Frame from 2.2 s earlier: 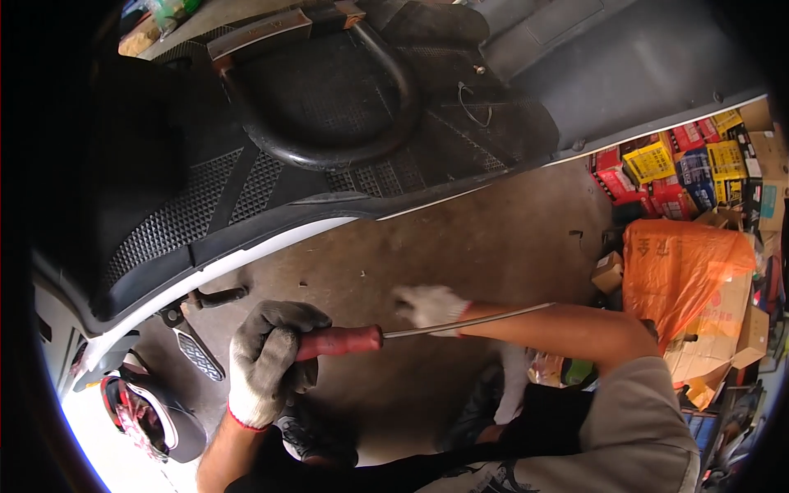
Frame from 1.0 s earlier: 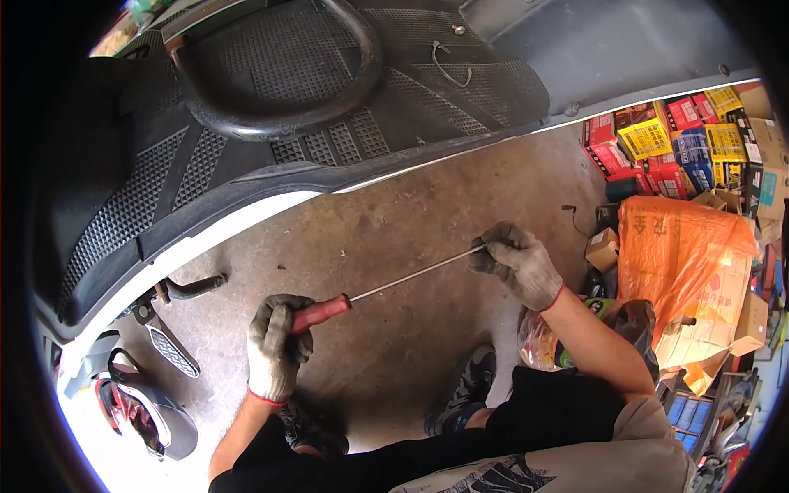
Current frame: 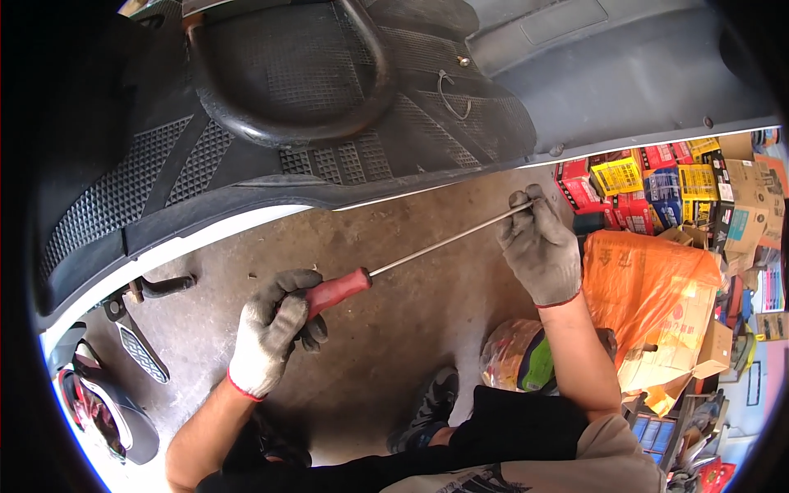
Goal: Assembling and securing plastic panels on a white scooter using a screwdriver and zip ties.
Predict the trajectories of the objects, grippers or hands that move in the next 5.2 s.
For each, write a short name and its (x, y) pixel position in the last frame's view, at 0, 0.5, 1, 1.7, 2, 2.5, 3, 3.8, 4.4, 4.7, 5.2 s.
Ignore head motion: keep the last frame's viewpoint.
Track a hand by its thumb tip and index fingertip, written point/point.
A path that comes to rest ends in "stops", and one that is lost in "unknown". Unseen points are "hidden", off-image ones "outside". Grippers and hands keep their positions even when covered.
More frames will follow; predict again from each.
long red-handled screwdriver: (355, 282) (363, 275) (397, 255) (432, 232) (441, 226) (449, 215) (458, 210) (451, 207) (450, 205) (453, 202) (465, 193)
small metal screw: (534, 202) (535, 188) (550, 165) (550, 147) (551, 145) (560, 147) (588, 152) (582, 154) (580, 154) (580, 155) (603, 157)
left hand: (298, 298)/(311, 281) (309, 290)/(322, 276) (337, 276)/(348, 263) (374, 260)/(375, 242) (385, 258)/(388, 236) (382, 249)/(390, 259) (422, 242)/(398, 207) (385, 252)/(366, 217) (402, 274)/(371, 216) (394, 259)/(375, 229) (458, 265)/(419, 163)
right hand: (542, 204)/(535, 189) (544, 192)/(534, 171) (501, 204)/(480, 192) (520, 179)/(493, 180) (525, 176)/(500, 176) (533, 169)/(510, 166) (536, 168)/(514, 163) (533, 165)/(515, 158) (533, 162)/(517, 156) (536, 161)/(519, 155) (538, 158)/(521, 151)

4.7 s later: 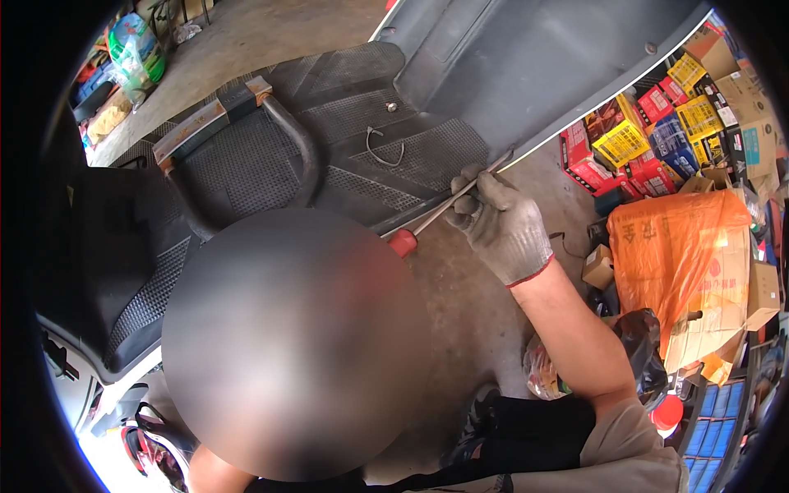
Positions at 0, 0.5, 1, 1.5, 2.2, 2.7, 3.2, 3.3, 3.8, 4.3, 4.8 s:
long red-handled screwdriver: (403, 243) (404, 234) (396, 228) (403, 245) (399, 231) (388, 228) (323, 299) (342, 332) (452, 342) (457, 332) (478, 316)
small metal screw: (287, 332) (287, 332) (287, 332) (287, 332) (287, 332) (287, 332) (287, 332) (287, 332) (287, 332) (336, 289) (399, 236)
left hand: (348, 305)/(343, 282) (379, 303)/(334, 232) (342, 293)/(334, 253) (357, 304)/(356, 269) (338, 259)/(353, 254) (329, 276)/(358, 250) (295, 351)/(288, 310) (321, 379)/(309, 340) (271, 348)/(271, 334) (302, 324)/(298, 322) (392, 221)/(397, 227)
right hand: (486, 174)/(467, 174) (488, 170)/(470, 169) (513, 188)/(498, 184) (393, 151)/(402, 136) (479, 340)/(482, 328) (460, 261)/(454, 264) (408, 350)/(393, 339) (400, 365)/(376, 354) (452, 345)/(443, 341) (465, 348)/(469, 329) (486, 331)/(488, 315)

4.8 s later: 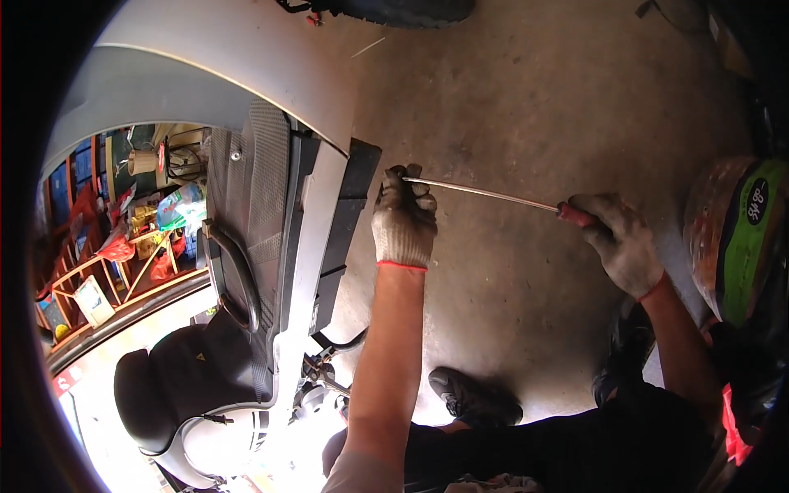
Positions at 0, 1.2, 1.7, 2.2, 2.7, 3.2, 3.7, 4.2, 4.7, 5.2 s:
long red-handled screwdriver: (568, 212) (543, 154) (542, 149) (540, 151) (541, 143) (541, 121) (537, 138) (535, 149) (529, 173) (529, 173)
small metal screw: (403, 179) (367, 140) (367, 142) (368, 142) (360, 142) (356, 142) (358, 142) (352, 147) hidden hidden
left hand: (385, 171)/(398, 168) (349, 150)/(357, 135) (349, 151)/(355, 134) (347, 146)/(355, 136) (345, 156)/(353, 144) (341, 153)/(349, 140) (341, 154)/(349, 144) (378, 139)/(386, 130) (372, 136)/(379, 134) (369, 134)/(376, 133)
right hand: (591, 228)/(579, 206) (563, 167)/(559, 146) (561, 162)/(555, 139) (575, 139)/(559, 137) (578, 140)/(561, 132) (583, 102)/(562, 107) (575, 123)/(557, 129) (572, 131)/(551, 147) (566, 165)/(546, 167) (571, 162)/(550, 170)

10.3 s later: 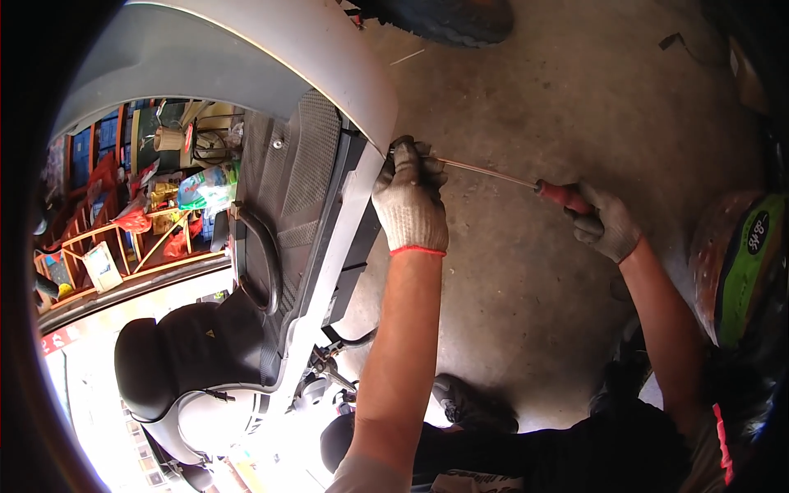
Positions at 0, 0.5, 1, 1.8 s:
long red-handled screwdriver: (547, 190) (550, 190) (551, 196) (587, 237)
left hand: (401, 142)/(412, 141) (413, 143)/(420, 140) (288, 176)/(289, 157) (252, 151)/(251, 133)
right hand: (581, 189)/(562, 190) (583, 192)/(563, 192) (577, 203)/(562, 194) (598, 266)/(588, 260)

